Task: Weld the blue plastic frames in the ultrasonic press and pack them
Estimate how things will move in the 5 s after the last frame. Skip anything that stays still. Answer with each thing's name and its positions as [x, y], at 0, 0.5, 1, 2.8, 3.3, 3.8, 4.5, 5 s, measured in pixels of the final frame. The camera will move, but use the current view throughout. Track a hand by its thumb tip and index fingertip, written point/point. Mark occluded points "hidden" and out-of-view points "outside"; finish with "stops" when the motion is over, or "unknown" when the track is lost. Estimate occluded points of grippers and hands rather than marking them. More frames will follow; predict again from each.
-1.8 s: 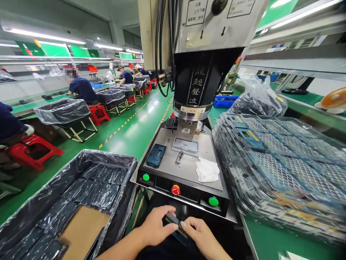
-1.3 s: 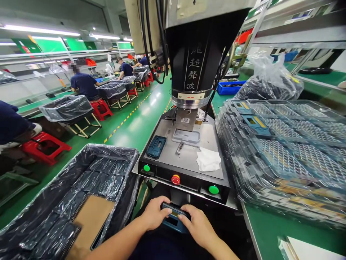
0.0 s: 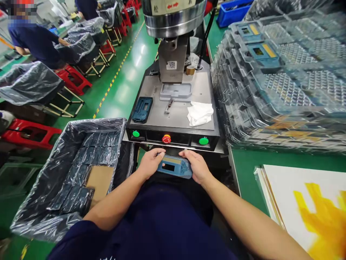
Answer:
blue plastic frame with yellow strip: [174, 166] [173, 166] [165, 161] [288, 86] stops
blue plastic frame: [142, 109] [142, 109] [142, 109] [142, 109] [142, 109] [144, 109] [142, 109] [165, 162]
yellow plastic strip: hidden hidden hidden hidden hidden outside [218, 160] [192, 147]
left hand: [166, 153]/[166, 152] [162, 148]/[164, 151] [156, 146]/[157, 148] unknown
right hand: [184, 149]/[180, 155] [184, 148]/[181, 154] [176, 174]/[175, 151] outside outside outside [220, 153]/[219, 145] [202, 145]/[204, 145]

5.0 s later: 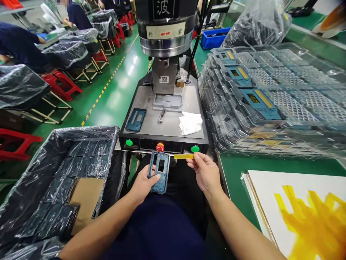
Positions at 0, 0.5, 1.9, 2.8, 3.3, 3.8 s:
blue plastic frame: [159, 172] [172, 172] [156, 166] [165, 135] [168, 102] [165, 100]
yellow plastic strip: [184, 156] [172, 163] [153, 164] [162, 136] [167, 104] [166, 102]
left hand: [162, 174]/[158, 171] [176, 180]/[174, 169] [150, 159]/[162, 157] [142, 162]/[140, 157] [120, 166]/[111, 157] [121, 167]/[112, 157]
right hand: [194, 153]/[195, 153] [178, 177]/[173, 173] [160, 185]/[166, 163] [174, 149]/[175, 128] [177, 109]/[177, 97] [178, 103]/[177, 101]

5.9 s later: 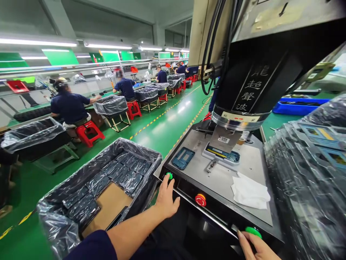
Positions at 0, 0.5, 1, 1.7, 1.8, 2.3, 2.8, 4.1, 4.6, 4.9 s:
blue plastic frame: [222, 152] [222, 152] [222, 152] [221, 153] [221, 154] [218, 151] [217, 150] [199, 245] [202, 249] [204, 248]
yellow plastic strip: [217, 152] hidden hidden [217, 154] [217, 154] [215, 153] hidden hidden [198, 237] [198, 232]
left hand: [177, 199]/[174, 180] [152, 185]/[147, 177] [151, 187]/[148, 182] [151, 188]/[148, 181] [151, 188]/[148, 181] [151, 188]/[148, 181] [151, 188]/[148, 180] [196, 238]/[194, 228] [196, 223]/[192, 222] [201, 239]/[191, 215]

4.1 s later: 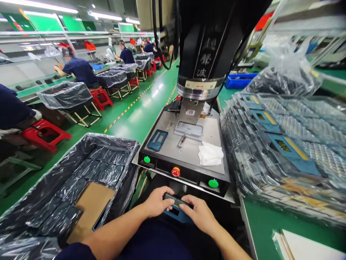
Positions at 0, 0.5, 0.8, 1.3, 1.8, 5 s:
blue plastic frame: [176, 207] [176, 210] [177, 210] [177, 208] [170, 201] [326, 157]
blue plastic frame: [157, 140] [157, 140] [157, 140] [157, 140] [157, 140] [157, 170]
yellow plastic strip: hidden [173, 202] [172, 199] [174, 201] [166, 193] [335, 155]
left hand: [175, 201]/[173, 195] [173, 191]/[170, 191] [178, 201]/[170, 186] [171, 187]/[170, 186] [164, 185]/[163, 185] [158, 184]/[155, 162]
right hand: [180, 203]/[180, 204] [182, 199]/[178, 199] [183, 199]/[177, 198] [184, 196]/[179, 195] [177, 223]/[175, 195] outside

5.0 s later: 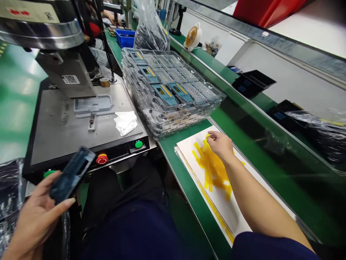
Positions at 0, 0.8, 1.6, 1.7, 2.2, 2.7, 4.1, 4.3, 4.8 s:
blue plastic frame: [72, 175] [120, 186] [105, 186] [104, 189] [104, 194] [104, 193] [105, 180] [100, 169] [97, 105]
yellow plastic strip: [208, 139] [117, 169] [104, 188] [106, 185] [105, 186] [107, 183] [99, 184] [92, 176] [92, 109]
left hand: [78, 191]/[61, 169] [109, 186]/[107, 178] [92, 178]/[95, 183] [92, 178]/[95, 183] [100, 183]/[99, 182] [101, 185]/[95, 186] [106, 179]/[101, 175] [97, 179]/[97, 175] [75, 197]/[78, 195]
right hand: [209, 138]/[207, 133] [125, 162]/[128, 159] [126, 187]/[119, 192] [126, 184]/[120, 190] [125, 185]/[119, 191] [126, 179]/[117, 176] [116, 193]/[110, 170] [116, 175]/[102, 155] [107, 112]/[101, 100]

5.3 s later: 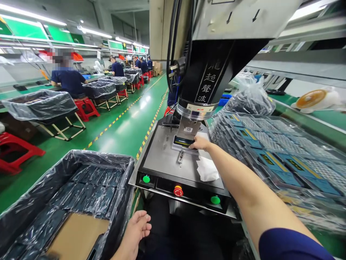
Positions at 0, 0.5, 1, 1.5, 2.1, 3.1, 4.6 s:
left hand: [151, 212]/[146, 213] [156, 213]/[151, 213] [154, 197]/[152, 189] [158, 201]/[155, 183] [153, 170]/[150, 160] [154, 156]/[150, 150] [154, 156]/[152, 151]
right hand: [189, 147]/[188, 143] [184, 144]/[184, 145] [185, 163]/[183, 161] [201, 198]/[200, 202] [201, 202]/[202, 207] [201, 204]/[201, 207] [186, 145]/[187, 147]

